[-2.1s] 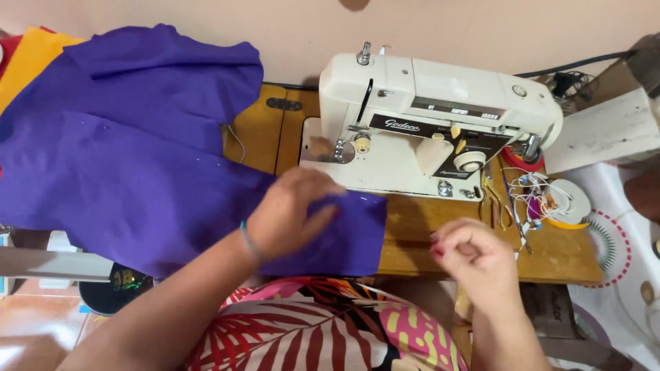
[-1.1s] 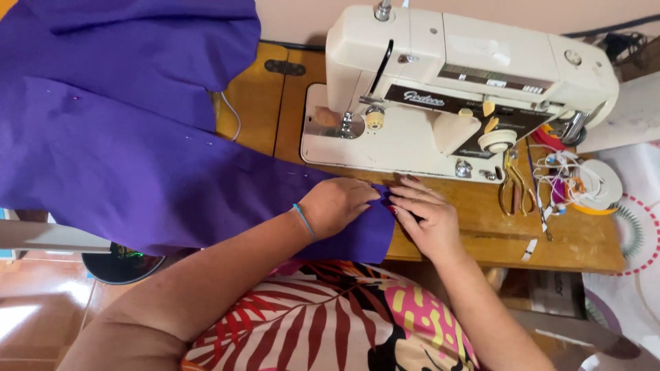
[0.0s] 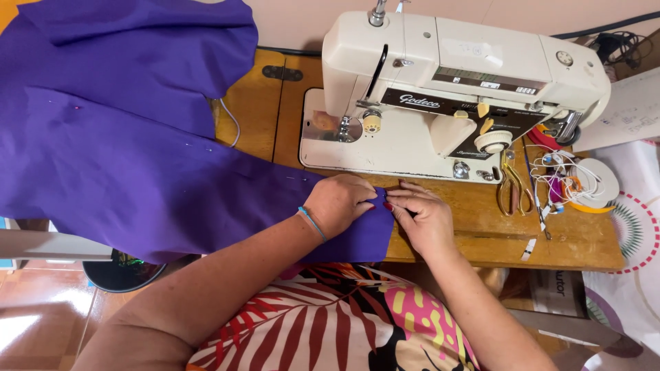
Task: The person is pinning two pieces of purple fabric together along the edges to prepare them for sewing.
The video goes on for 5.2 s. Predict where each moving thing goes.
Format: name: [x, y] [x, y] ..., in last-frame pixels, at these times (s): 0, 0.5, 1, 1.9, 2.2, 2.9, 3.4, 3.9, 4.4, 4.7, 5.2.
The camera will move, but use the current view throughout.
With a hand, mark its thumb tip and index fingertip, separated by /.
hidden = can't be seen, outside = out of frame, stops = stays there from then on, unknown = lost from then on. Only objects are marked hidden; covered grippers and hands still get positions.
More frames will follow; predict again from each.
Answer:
pinned purple fabric piece: [170, 188] [172, 190] [175, 187] [175, 189] [176, 188] [161, 196] [160, 197] [168, 186] [177, 186] [299, 243] [332, 236]
left hand: [375, 206]/[373, 198] [377, 199]/[375, 196] [374, 190]/[368, 198] [374, 199]/[375, 203] [375, 210]/[383, 203] [347, 232]/[349, 179] [340, 217]/[335, 170] [331, 202]/[330, 157] [316, 198]/[331, 154] [337, 186]/[333, 143] [360, 192]/[333, 146]
right hand: [389, 202]/[385, 197] [390, 195]/[389, 194] [390, 199]/[391, 197] [396, 208]/[388, 206] [399, 217]/[388, 209] [378, 191]/[357, 179] [369, 179]/[346, 169] [360, 163]/[340, 155] [315, 270]/[297, 228] [368, 219]/[352, 188] [370, 216]/[373, 168]

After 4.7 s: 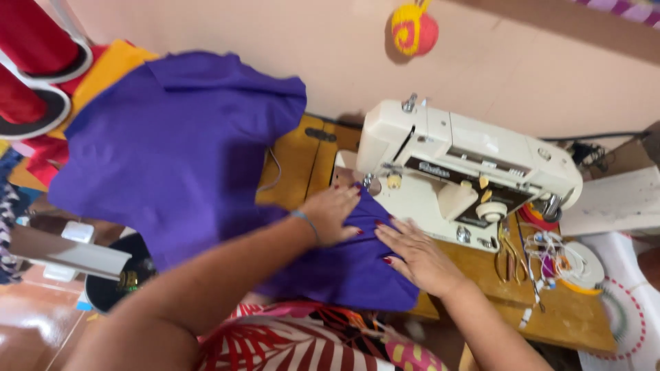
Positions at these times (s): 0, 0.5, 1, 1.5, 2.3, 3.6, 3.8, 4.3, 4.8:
pinned purple fabric piece: [325, 270] [354, 268] [377, 261] stops
left hand: [358, 230]/[359, 194] [379, 237]/[358, 196] [384, 235]/[364, 195] [377, 235]/[365, 192] [378, 238]/[364, 192] [371, 239]/[364, 199] [372, 239]/[365, 199] [372, 237]/[365, 198] [373, 231]/[366, 193]
right hand: [386, 259]/[374, 230] [386, 259]/[392, 217] [393, 225]/[390, 207] [394, 227]/[392, 202] [399, 187]/[403, 189] [376, 222]/[373, 200] [375, 220]/[374, 199] [373, 217]/[376, 197] [374, 211]/[379, 190]

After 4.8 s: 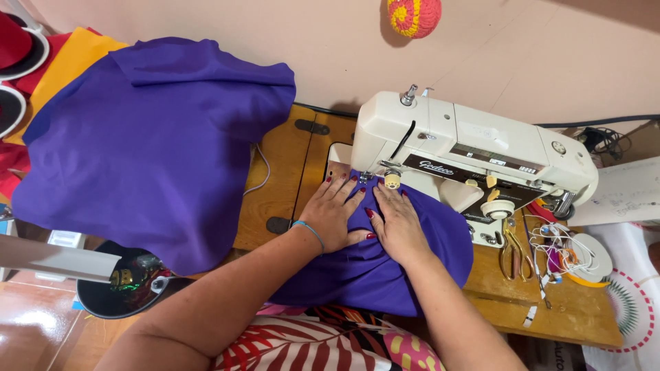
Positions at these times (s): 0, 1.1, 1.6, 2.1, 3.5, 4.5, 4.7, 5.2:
pinned purple fabric piece: [376, 263] [379, 266] [384, 267] [397, 255] [408, 258] [413, 256] stops
left hand: [369, 235]/[361, 192] [309, 282]/[305, 262] [304, 327]/[292, 324] [291, 330]/[297, 323] [339, 256]/[354, 227] [350, 236]/[359, 207] [346, 238]/[356, 209] [343, 239]/[355, 213]
right hand: [370, 213]/[375, 188] [403, 286]/[416, 246] [432, 294]/[434, 271] [392, 328]/[384, 318] [404, 320]/[390, 312] [352, 283]/[362, 253] [351, 284]/[359, 254] [349, 281]/[349, 258]

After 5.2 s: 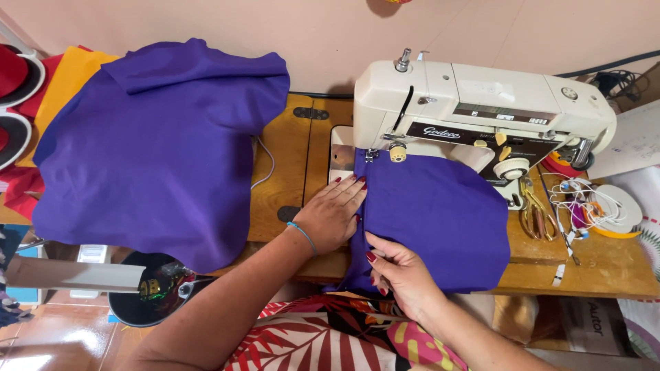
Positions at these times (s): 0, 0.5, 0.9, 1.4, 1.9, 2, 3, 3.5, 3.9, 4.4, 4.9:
pinned purple fabric piece: [431, 222] [429, 222] [430, 223] [431, 223] [423, 217] [416, 222] [410, 218] stops
left hand: [357, 217]/[365, 189] [362, 217]/[366, 190] [366, 226]/[369, 194] [367, 221]/[369, 191] [368, 229]/[366, 193] [366, 229]/[366, 193] [365, 221]/[365, 187] [365, 211]/[366, 177] [368, 204]/[368, 177] [371, 200]/[369, 182] [368, 198]/[367, 173]
right hand: [368, 257]/[365, 234] [366, 254]/[360, 235] [369, 258]/[364, 240] [371, 261]/[363, 246] [394, 247]/[383, 236] [404, 220]/[399, 202] [397, 197]/[405, 176] [397, 188]/[404, 168] [399, 181]/[406, 164] [399, 176]/[407, 159] [399, 166]/[405, 149]

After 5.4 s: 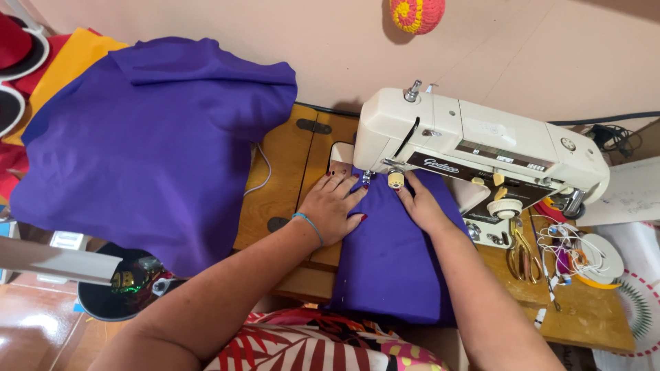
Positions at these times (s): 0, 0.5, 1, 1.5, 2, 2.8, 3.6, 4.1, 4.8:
pinned purple fabric piece: [400, 247] [408, 246] [412, 253] [414, 254] [416, 253] [412, 252] [415, 254] [414, 256] [402, 254]
left hand: [362, 217]/[365, 190] [358, 238]/[361, 200] [358, 244]/[362, 206] [357, 245]/[362, 207] [357, 244]/[363, 209] [350, 250]/[359, 223] [364, 259]/[363, 220] [364, 263]/[366, 219] [359, 266]/[362, 218]
right hand: [399, 187]/[404, 171] [385, 287]/[378, 276] [369, 302]/[369, 283] [354, 291]/[368, 277] [360, 297]/[368, 277] [356, 296]/[357, 275] [361, 302]/[360, 279] [361, 302]/[357, 285] [391, 246]/[402, 223]

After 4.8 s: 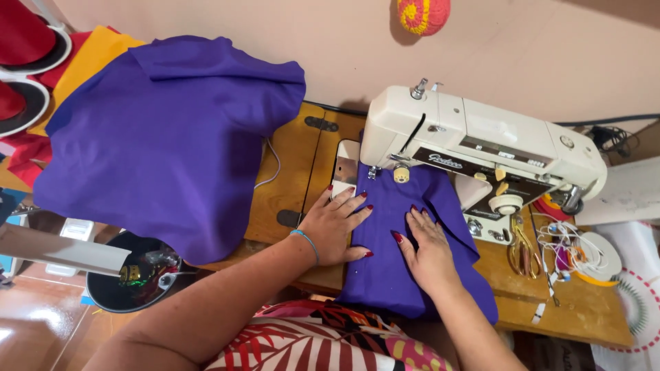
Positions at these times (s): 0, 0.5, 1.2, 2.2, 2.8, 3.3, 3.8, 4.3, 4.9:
pinned purple fabric piece: [407, 242] [406, 241] [402, 247] [401, 245] [406, 247] [403, 246] [401, 247] [407, 245] [424, 248]
left hand: [366, 254]/[369, 208] [367, 246]/[369, 204] [366, 234]/[370, 193] [371, 216]/[366, 175] [374, 204]/[367, 166] [375, 196]/[366, 160] [378, 188]/[372, 151] [377, 188]/[369, 158] [361, 246]/[371, 211]
right hand: [397, 235]/[408, 213] [397, 230]/[408, 209] [397, 221]/[409, 199] [400, 203]/[409, 185] [401, 190]/[409, 173] [403, 185]/[412, 170] [404, 180]/[412, 170] [401, 180]/[403, 172] [405, 259]/[404, 235]

